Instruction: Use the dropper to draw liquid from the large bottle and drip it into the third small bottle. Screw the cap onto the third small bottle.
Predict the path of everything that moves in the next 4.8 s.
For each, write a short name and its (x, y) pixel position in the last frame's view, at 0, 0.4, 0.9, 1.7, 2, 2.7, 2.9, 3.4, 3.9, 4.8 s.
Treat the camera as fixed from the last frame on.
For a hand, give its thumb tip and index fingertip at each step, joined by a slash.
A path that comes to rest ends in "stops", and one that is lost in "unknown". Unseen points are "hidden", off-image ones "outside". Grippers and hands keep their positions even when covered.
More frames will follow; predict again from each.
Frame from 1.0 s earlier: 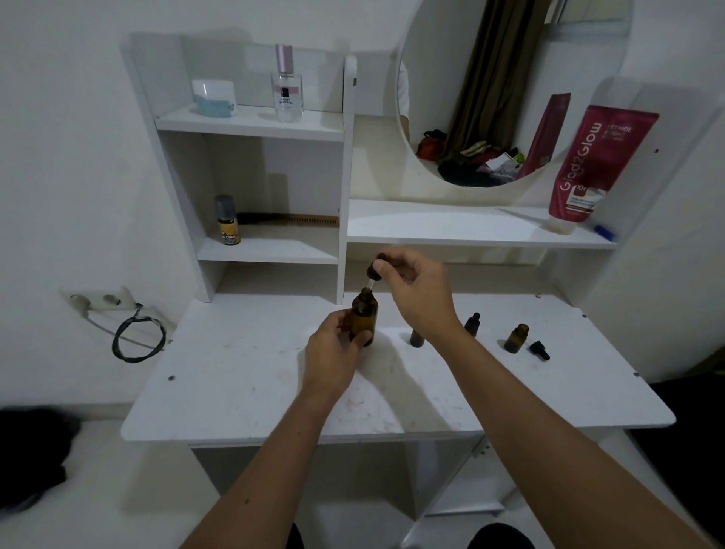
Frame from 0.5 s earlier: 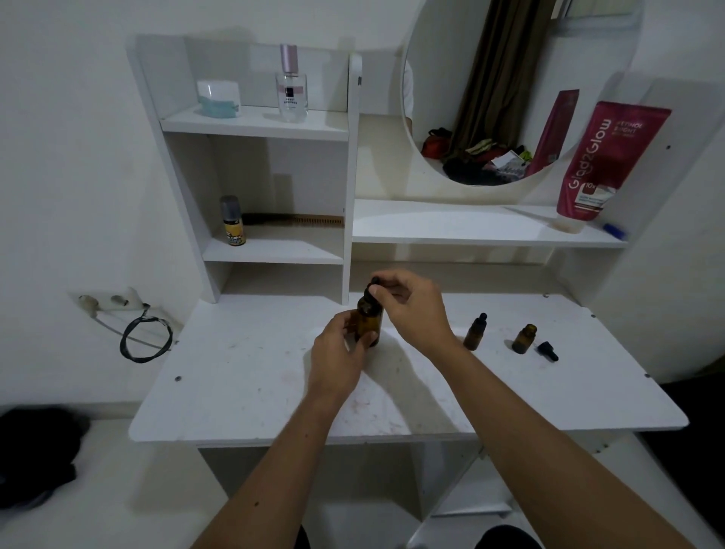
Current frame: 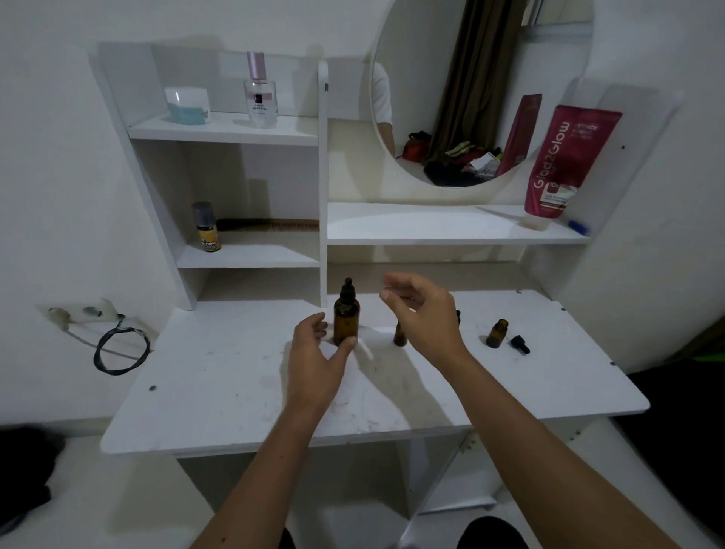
small black dropper cap: (520, 344) (525, 344) (529, 344) (544, 312) (526, 313) (512, 321) stops
left hand: (353, 337)/(323, 315) (449, 359)/(431, 341) (514, 348)/(492, 323) (508, 337)/(502, 326) stops
right hand: (387, 293)/(388, 277) (500, 310)/(501, 296) (529, 351)/(538, 344) (549, 316)/(548, 305) (532, 317)/(527, 305) (520, 322)/(512, 307) (511, 321)/(514, 309) (519, 322)/(514, 306) (512, 328)/(513, 312) (517, 326)/(511, 305)

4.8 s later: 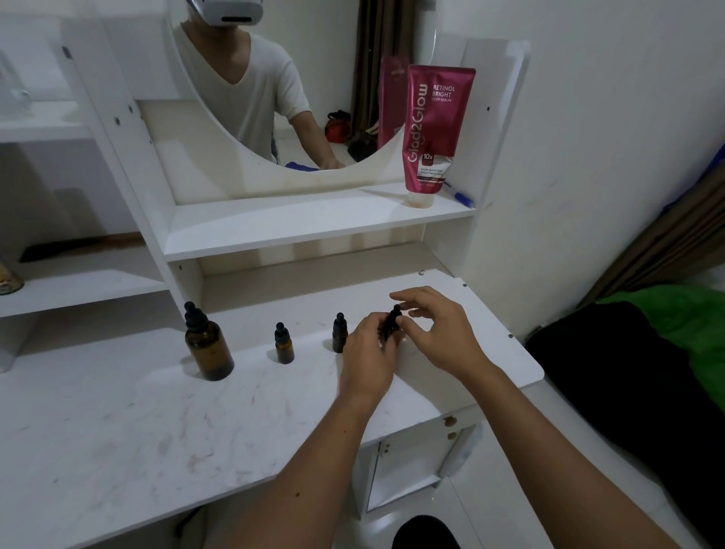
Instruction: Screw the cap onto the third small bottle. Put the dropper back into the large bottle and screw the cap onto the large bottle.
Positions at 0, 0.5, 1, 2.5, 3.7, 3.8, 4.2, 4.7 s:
left hand: (394, 329)/(395, 318) (394, 328)/(391, 318) (382, 372)/(366, 342) (212, 369)/(197, 344) stops
right hand: (403, 318)/(394, 297) (398, 319)/(394, 303) (391, 315)/(392, 292) (197, 321)/(198, 300) (198, 325)/(196, 303) (206, 322)/(195, 301) (197, 326)/(190, 311) (201, 328)/(197, 309)

